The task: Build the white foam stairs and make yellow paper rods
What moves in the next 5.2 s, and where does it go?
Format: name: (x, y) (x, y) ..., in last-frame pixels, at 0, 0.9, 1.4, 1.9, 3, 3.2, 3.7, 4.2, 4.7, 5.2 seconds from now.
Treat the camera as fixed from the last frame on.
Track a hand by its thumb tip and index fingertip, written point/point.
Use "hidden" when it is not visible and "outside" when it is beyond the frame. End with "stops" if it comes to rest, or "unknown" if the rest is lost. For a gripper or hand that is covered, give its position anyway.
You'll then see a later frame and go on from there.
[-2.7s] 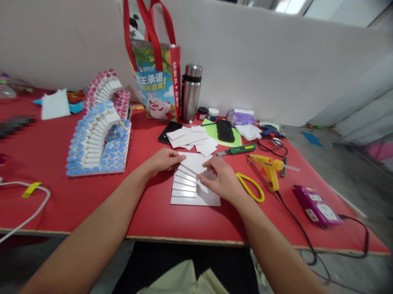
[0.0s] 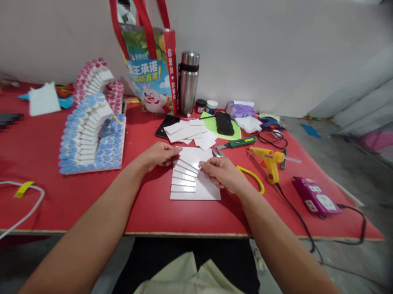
white foam stair model on base board: (194, 174) (195, 175) (195, 175) (195, 174) (195, 176) (196, 176) (198, 175) (201, 176) (204, 178) (198, 179)
left hand: (187, 149)/(178, 160) (189, 153)/(178, 161) (188, 159)/(177, 162) (187, 158)/(177, 162) (192, 163)/(178, 166) (192, 157)/(179, 164) (183, 145)/(177, 157) (183, 149)/(179, 157) (185, 148)/(180, 157) (183, 148)/(179, 149)
right hand: (197, 161)/(206, 171) (196, 163)/(205, 172) (194, 166)/(204, 173) (193, 166)/(205, 173) (194, 164)/(205, 172) (196, 163)/(206, 172) (220, 160)/(224, 161) (235, 168)/(241, 170) (218, 147)/(220, 149) (215, 155)/(215, 152)

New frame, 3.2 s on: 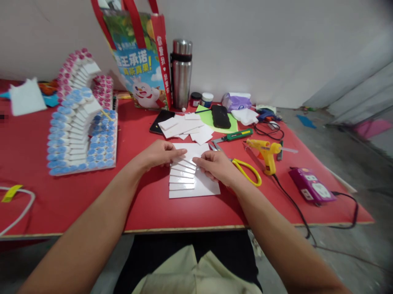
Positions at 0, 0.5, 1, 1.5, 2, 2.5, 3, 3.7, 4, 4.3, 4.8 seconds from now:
white foam stair model on base board: (193, 171) (195, 170) (198, 171) (201, 172) (196, 174) (190, 181) (190, 137) (193, 123) (173, 115) (172, 118) (168, 122)
left hand: (188, 152)/(176, 160) (178, 140)/(173, 152) (179, 144)/(175, 153) (180, 143)/(176, 153) (179, 143)/(175, 145) (182, 145)/(179, 141) (175, 138)/(179, 131) (179, 136)/(180, 137) (159, 126)/(158, 128) (159, 128)/(159, 130) (155, 129)/(154, 133)
right hand: (192, 158)/(203, 166) (217, 153)/(221, 155) (232, 161)/(238, 163) (215, 141)/(217, 143) (212, 149)/(212, 146) (205, 147)/(209, 155) (216, 142)/(218, 141) (203, 146)/(200, 141) (189, 161)/(188, 160) (187, 164)/(187, 164) (194, 166)/(191, 168)

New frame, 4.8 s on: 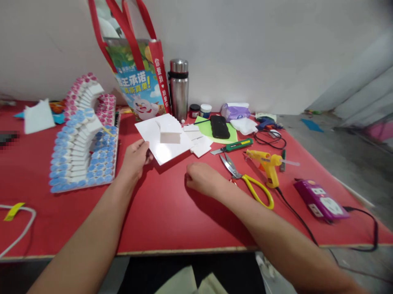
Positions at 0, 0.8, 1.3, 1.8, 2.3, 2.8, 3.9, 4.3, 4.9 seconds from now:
white foam stair model on base board: (164, 138) (161, 139) (162, 138) (160, 135) (150, 128) stops
left hand: (153, 143)/(152, 147) (154, 147)/(145, 139) (165, 146)/(162, 133) (165, 154)/(168, 152) (160, 150)/(161, 148) stops
right hand: (192, 179)/(190, 181) (200, 173)/(199, 175) (204, 164)/(203, 165) (204, 163)/(203, 164) (197, 142)/(193, 136) (205, 134)/(204, 133) (213, 122)/(213, 125) (206, 136)/(206, 133) (207, 131)/(208, 131)

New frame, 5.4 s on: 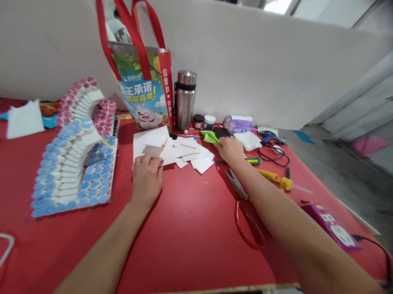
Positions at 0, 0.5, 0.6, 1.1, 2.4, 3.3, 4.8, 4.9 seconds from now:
green paper sheet: (211, 138) (208, 140) (208, 141) (207, 141) (208, 139) (207, 140) (220, 150) (220, 150)
left hand: (161, 166)/(163, 163) (161, 166)/(163, 163) (161, 166)/(163, 163) (161, 166)/(163, 163) (162, 166)/(163, 163) (157, 165)/(163, 157) (156, 168)/(158, 154) (153, 166)/(156, 150)
right hand: (216, 144)/(219, 145) (210, 147)/(216, 145) (209, 148)/(216, 145) (208, 150)/(210, 148) (204, 148)/(206, 147) (210, 143)/(209, 144) (235, 222)/(219, 202) (238, 219)/(221, 198)

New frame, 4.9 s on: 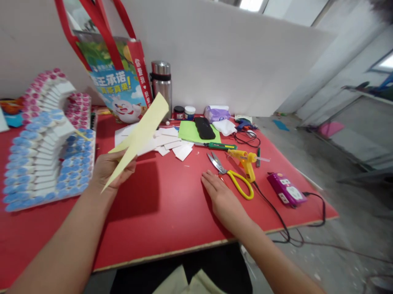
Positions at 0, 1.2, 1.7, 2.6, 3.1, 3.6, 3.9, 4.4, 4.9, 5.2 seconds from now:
yellow paper sheet: (139, 137) (148, 159) (174, 215) (183, 182) (183, 178) (173, 149) (172, 158) (174, 166) (189, 153) (186, 165)
scissors with red and yellow handles: (228, 174) (228, 174) (222, 177) (193, 137) (197, 137) stops
left hand: (133, 152)/(135, 138) (152, 162)/(156, 153) (171, 187)/(175, 185) (171, 169)/(170, 166) (169, 164)/(169, 164) (158, 149)/(160, 142) (159, 153)/(158, 145) (160, 157)/(165, 152) (195, 199)/(203, 168) (161, 151)/(157, 137)
right hand: (216, 192)/(201, 178) (248, 210)/(244, 196) (229, 188)/(227, 175) (204, 144)/(200, 143) (203, 154)/(205, 154) (190, 162)/(197, 138) (197, 161)/(196, 140) (193, 177)/(178, 163) (194, 152)/(188, 154) (201, 151)/(195, 153)

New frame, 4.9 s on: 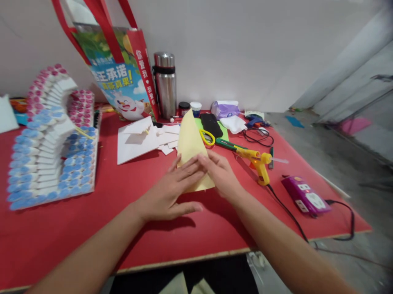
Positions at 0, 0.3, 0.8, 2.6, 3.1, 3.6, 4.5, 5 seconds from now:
yellow paper sheet: (193, 154) (191, 166) (187, 165) (186, 164) (192, 155) (169, 133) (195, 178) (192, 173)
left hand: (199, 206)/(209, 171) (162, 151)/(159, 136) (161, 154)/(155, 139) (179, 167)/(183, 163) (162, 146)/(172, 151) (164, 162)/(170, 154) (188, 192)/(195, 192) (183, 182)/(180, 190)
right hand: (199, 153)/(193, 154) (207, 151)/(201, 153) (203, 168)/(194, 161) (202, 157)/(206, 162) (208, 155)/(211, 159) (218, 138)/(206, 149) (214, 154)/(211, 151) (206, 182)/(206, 185)

